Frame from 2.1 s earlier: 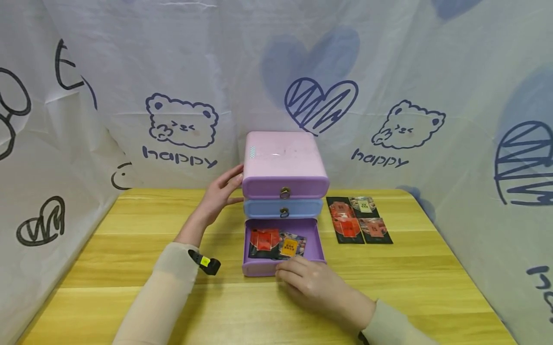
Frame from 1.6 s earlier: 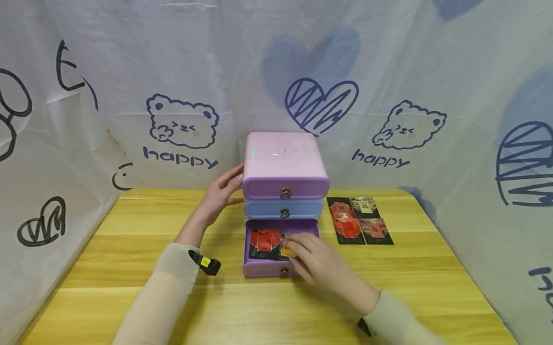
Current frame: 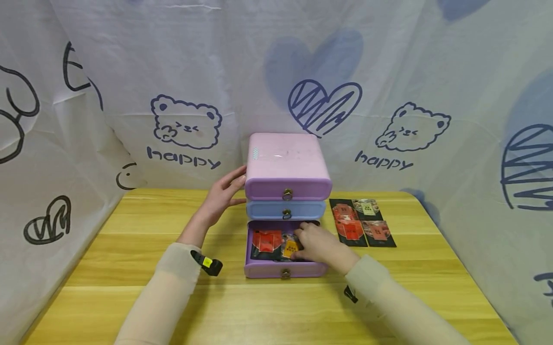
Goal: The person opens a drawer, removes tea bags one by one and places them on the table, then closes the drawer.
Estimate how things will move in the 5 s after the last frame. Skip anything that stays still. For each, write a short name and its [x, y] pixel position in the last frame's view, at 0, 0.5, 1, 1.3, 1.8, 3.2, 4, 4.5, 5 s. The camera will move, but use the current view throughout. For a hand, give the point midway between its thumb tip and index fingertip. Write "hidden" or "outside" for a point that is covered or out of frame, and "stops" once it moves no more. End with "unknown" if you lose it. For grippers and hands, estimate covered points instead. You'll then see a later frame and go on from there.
tea bag with yellow label: [291, 247] [292, 247] [291, 247] [292, 246] [296, 245] [332, 236] [362, 252] [366, 259] [362, 262]
right hand: [291, 246] [293, 249] [290, 243] [291, 241] [294, 236] [333, 226] [361, 237] [365, 245] [361, 247]

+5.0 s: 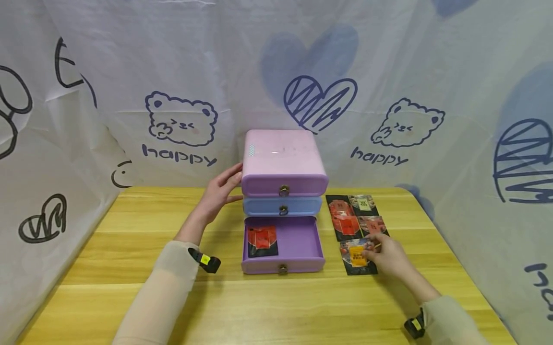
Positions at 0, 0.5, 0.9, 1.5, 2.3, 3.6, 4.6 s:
right hand: [357, 243] [357, 242] [356, 242] [356, 242] [348, 228] [277, 234] [259, 242]

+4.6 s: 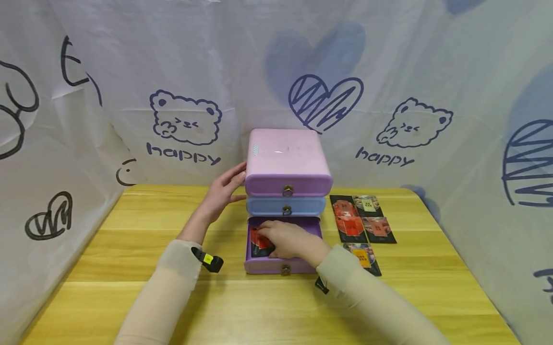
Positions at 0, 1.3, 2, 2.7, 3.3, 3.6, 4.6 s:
red and black tea bag: [261, 241] [259, 241] [259, 234] [261, 235] [267, 234] [264, 238] [309, 241]
right hand: [262, 242] [259, 241] [261, 234] [262, 231] [266, 233] [268, 236] [312, 238]

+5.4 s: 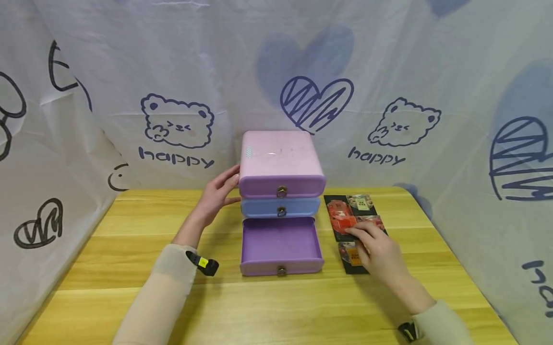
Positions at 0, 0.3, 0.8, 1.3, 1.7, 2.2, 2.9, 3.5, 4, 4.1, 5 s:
red and black tea bag: [353, 232] [363, 233] [379, 235] [378, 241] [379, 245] [379, 249] [382, 254] stops
right hand: [346, 231] [357, 230] [372, 234] [379, 243] [380, 247] [379, 249] [377, 257] [377, 260] [368, 249] [362, 244] [300, 247]

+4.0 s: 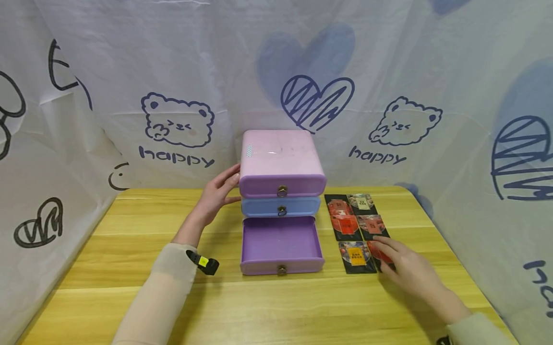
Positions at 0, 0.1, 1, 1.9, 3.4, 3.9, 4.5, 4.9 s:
right hand: [368, 249] [362, 244] [300, 246] [269, 273] [275, 276] [276, 273] [275, 270] [275, 267]

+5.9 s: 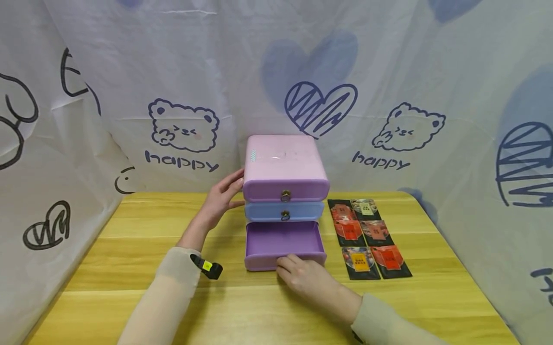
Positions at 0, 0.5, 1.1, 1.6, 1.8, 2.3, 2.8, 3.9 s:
purple drawer with metal knob: [284, 247] [285, 245] [284, 242] [284, 239] [284, 238] [284, 236] [283, 233] hidden
right hand: [279, 264] [280, 261] [278, 257] [280, 251] [279, 249] [279, 244] [279, 239] unknown

